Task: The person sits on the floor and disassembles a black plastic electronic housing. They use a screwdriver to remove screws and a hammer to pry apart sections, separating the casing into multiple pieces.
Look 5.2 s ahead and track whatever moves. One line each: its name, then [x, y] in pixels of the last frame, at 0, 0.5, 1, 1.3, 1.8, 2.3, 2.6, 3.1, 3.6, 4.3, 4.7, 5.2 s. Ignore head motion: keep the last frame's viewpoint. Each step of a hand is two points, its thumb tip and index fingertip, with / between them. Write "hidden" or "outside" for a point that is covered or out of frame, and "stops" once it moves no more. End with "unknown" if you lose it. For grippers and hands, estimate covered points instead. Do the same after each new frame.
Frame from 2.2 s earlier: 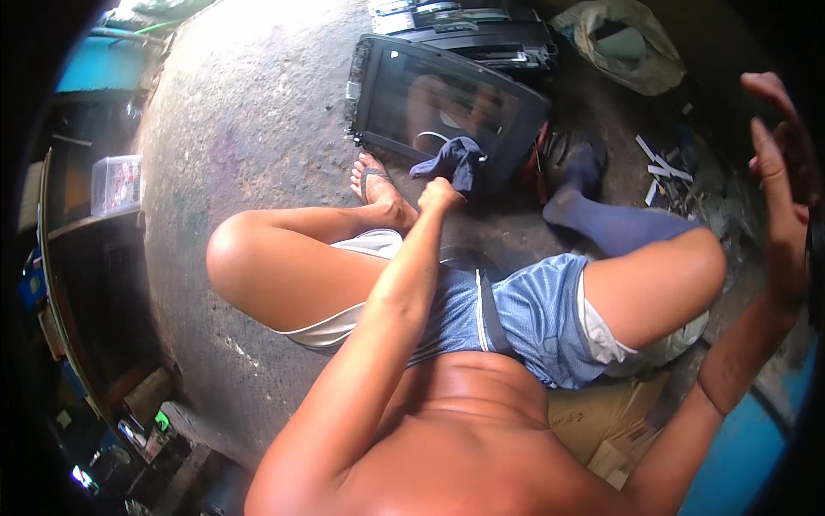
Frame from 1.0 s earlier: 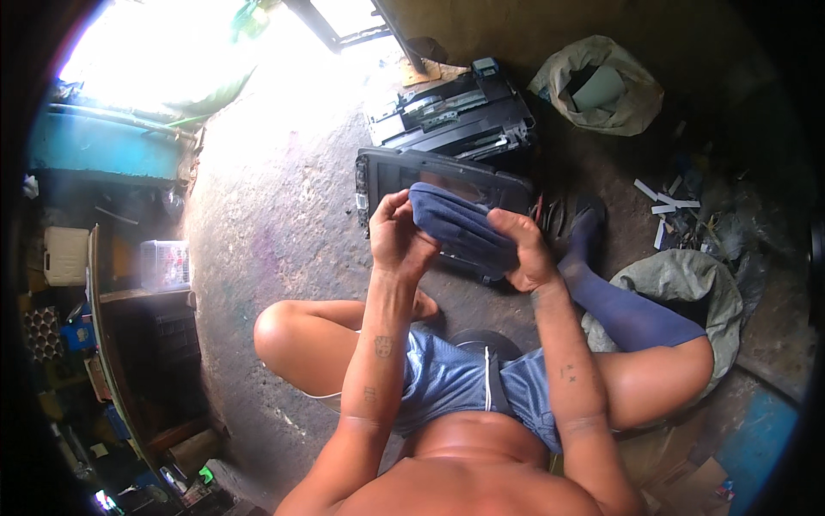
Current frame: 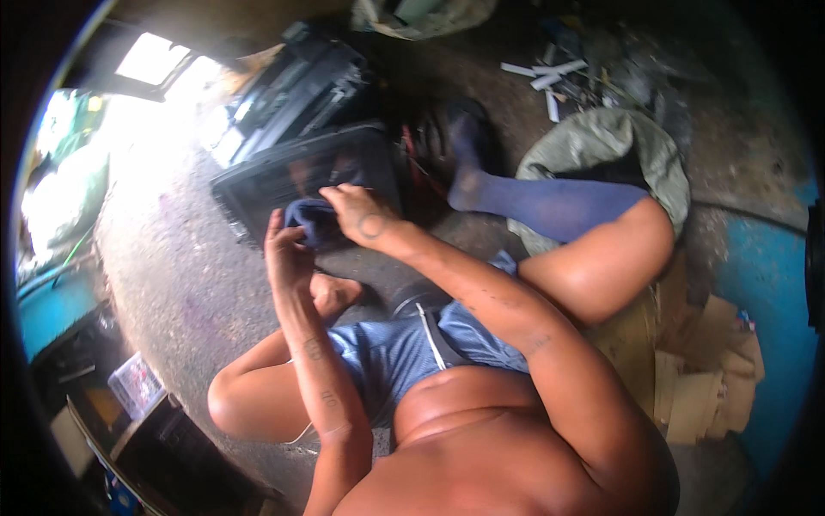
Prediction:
long blue sock: [313, 222] [357, 228] [358, 245] [340, 204] [359, 223] [364, 206] [372, 211] [368, 210] [336, 217] [351, 197] [377, 179] [347, 196]
left hand: [304, 227]/[292, 201] [335, 233]/[323, 213] [338, 238]/[326, 221] [354, 226]/[336, 200] [349, 214]/[332, 209] [348, 216]/[352, 206] [361, 211]/[364, 199] [340, 213]/[333, 202] [321, 228]/[310, 194] [323, 197]/[318, 193] [348, 200]/[348, 199] [291, 211]/[299, 192]
right hand: [340, 209]/[326, 186] [347, 225]/[339, 197] [372, 224]/[356, 202] [359, 209]/[350, 174] [376, 189]/[348, 193] [378, 216]/[356, 176] [388, 203]/[372, 180] [372, 203]/[356, 179] [349, 208]/[331, 190] [373, 193]/[335, 133] [367, 172]/[368, 129] [360, 207]/[343, 151]

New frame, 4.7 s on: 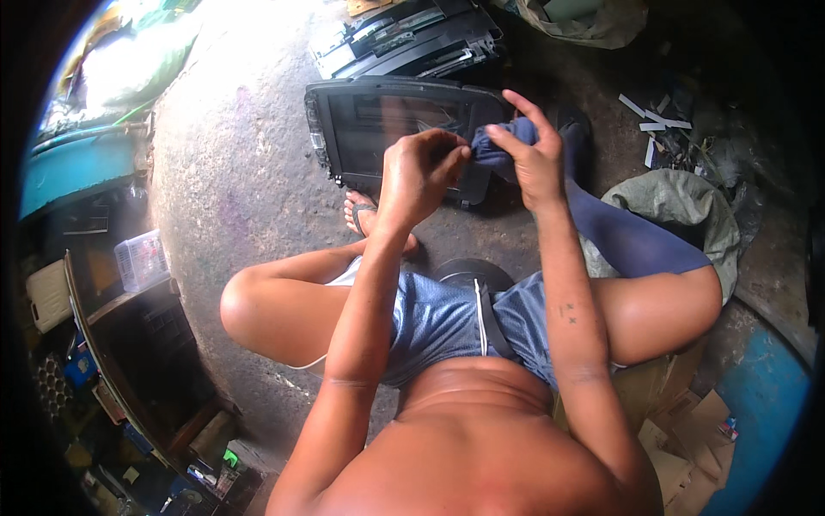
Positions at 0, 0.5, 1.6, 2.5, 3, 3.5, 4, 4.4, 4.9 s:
long blue sock: [498, 144] [472, 145] [454, 122] [453, 24] [497, 125] [372, 19] [437, 7] [401, 32] [368, 54]
left hand: [463, 151]/[460, 150] [411, 135]/[423, 121] [312, 134]/[321, 131] outside outside outside outside [363, 4]/outside outside
right hand: [491, 133]/[504, 96] [485, 161]/[477, 104] [608, 123]/[611, 112] outside/[565, 14] outside outside outside unknown

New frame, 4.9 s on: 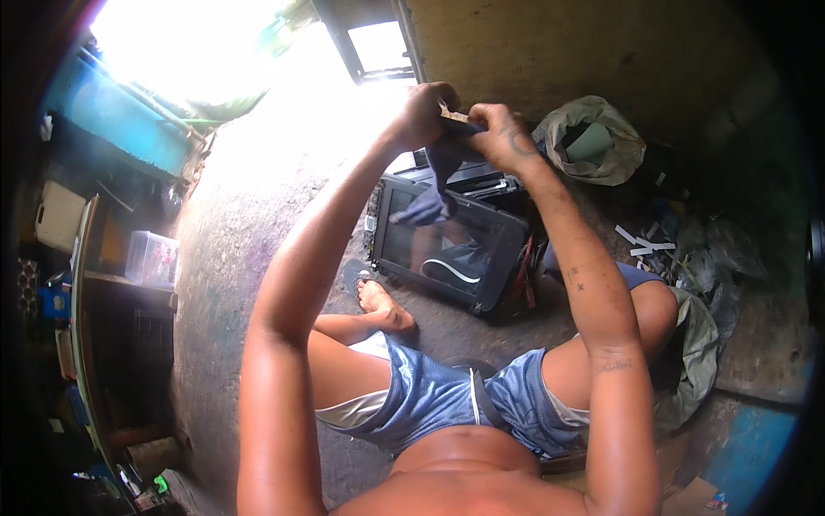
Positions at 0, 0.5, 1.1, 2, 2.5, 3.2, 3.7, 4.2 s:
long blue sock: [441, 168] [477, 130] [479, 150] [481, 141] [485, 143] [504, 139] [475, 140] [462, 206]
left hand: [452, 123]/[452, 110] [450, 120]/[462, 111] [451, 141]/[456, 122] [456, 122]/[466, 113] [448, 126]/[438, 112] [503, 102]/[502, 99] [454, 142]/[443, 129] [433, 220]/[422, 211]
right hand: [458, 137]/[467, 129] [508, 129]/[498, 114] [489, 140]/[491, 139] [507, 143]/[498, 137] [498, 139]/[497, 122] [533, 128]/[538, 122] [522, 147]/[520, 139] [499, 213]/[498, 198]

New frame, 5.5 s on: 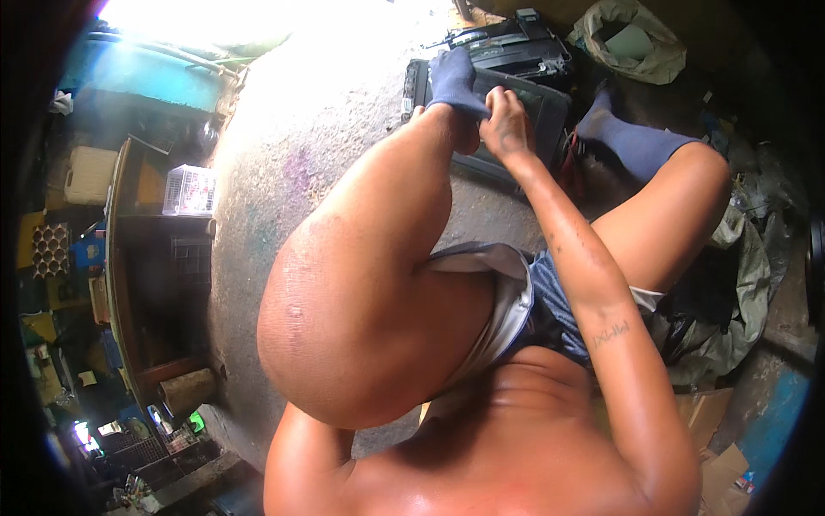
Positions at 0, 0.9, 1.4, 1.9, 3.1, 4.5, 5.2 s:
long blue sock: [455, 84] outside outside outside [363, 150] stops
left hand: [456, 69]/[453, 66] outside outside [407, 0]/outside [352, 87]/[344, 63] [431, 141]/[433, 143] [270, 93]/[276, 84]
right hand: [488, 112]/[488, 100] [485, 53]/[480, 39] [517, 18]/outside outside [591, 80]/[590, 70] [528, 129]/[532, 131] unknown

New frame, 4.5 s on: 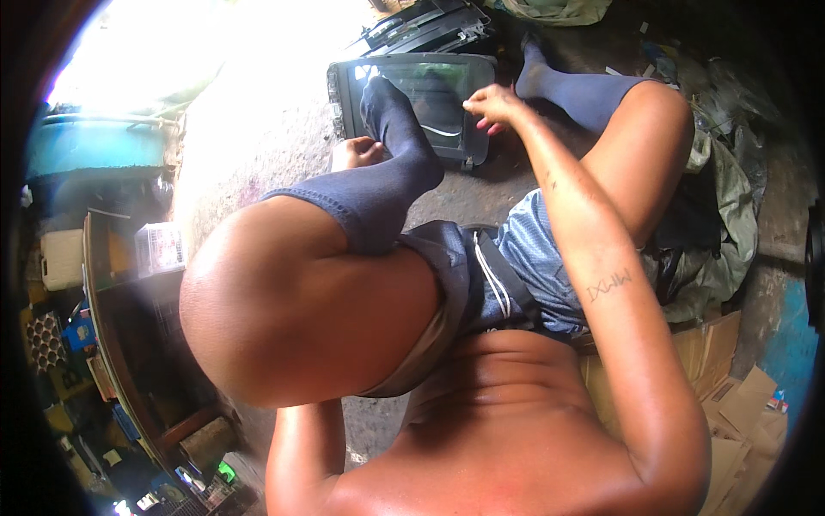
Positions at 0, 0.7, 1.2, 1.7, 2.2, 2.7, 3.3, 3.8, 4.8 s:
black plastic scanner housing with glass: [419, 108] [419, 108] [419, 108] [413, 101] [378, 170] [371, 179] [383, 180] [381, 176] [382, 169]
red-handled screwdriver: hidden hidden hidden hidden [506, 94] [522, 116] [397, 120] [392, 127] [396, 136]
left hand: [368, 139]/[371, 141] [194, 138]/[200, 127] [240, 91]/[252, 77] [379, 128]/[374, 123] [358, 147]/[352, 160] [366, 182]/[342, 188] [360, 181]/[354, 180] [362, 169]/[354, 181] [372, 161]/[358, 176]

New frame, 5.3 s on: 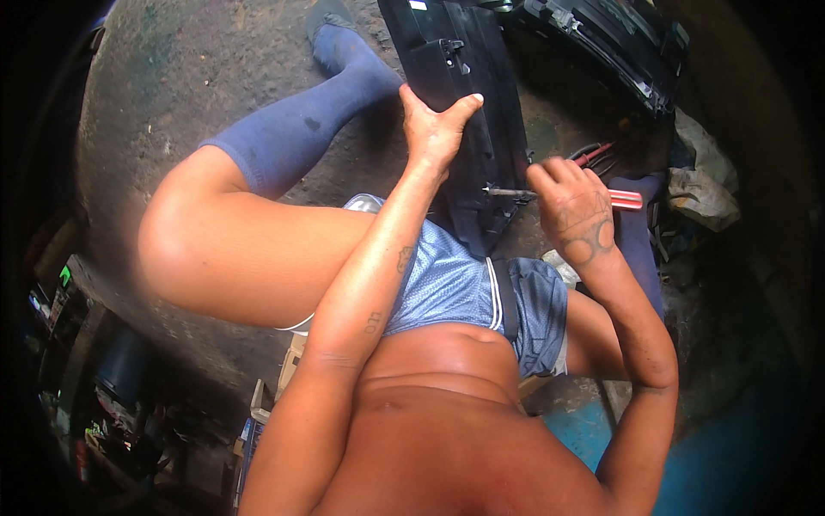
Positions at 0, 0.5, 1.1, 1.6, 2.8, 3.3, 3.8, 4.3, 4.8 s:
black plastic scanner housing with glass: [467, 110] [470, 111] [467, 113] [450, 106] [450, 98] stops
red-handled screwdriver: [567, 196] [519, 201] [628, 196] [509, 107] [494, 57] [503, 69] [508, 65] [479, 47] [503, 64]
left hand: [478, 99]/[430, 80] [482, 98]/[431, 80] [474, 94]/[429, 77] [431, 80]/[406, 80] [454, 100]/[405, 92] stops
right hand: [543, 196]/[538, 182] [494, 192]/[499, 184] [622, 154]/[603, 143] [520, 142]/[517, 119] [525, 64]/[515, 47] [528, 61]/[526, 82] [540, 56]/[523, 29] [516, 56]/[503, 40] [522, 39]/[532, 68]

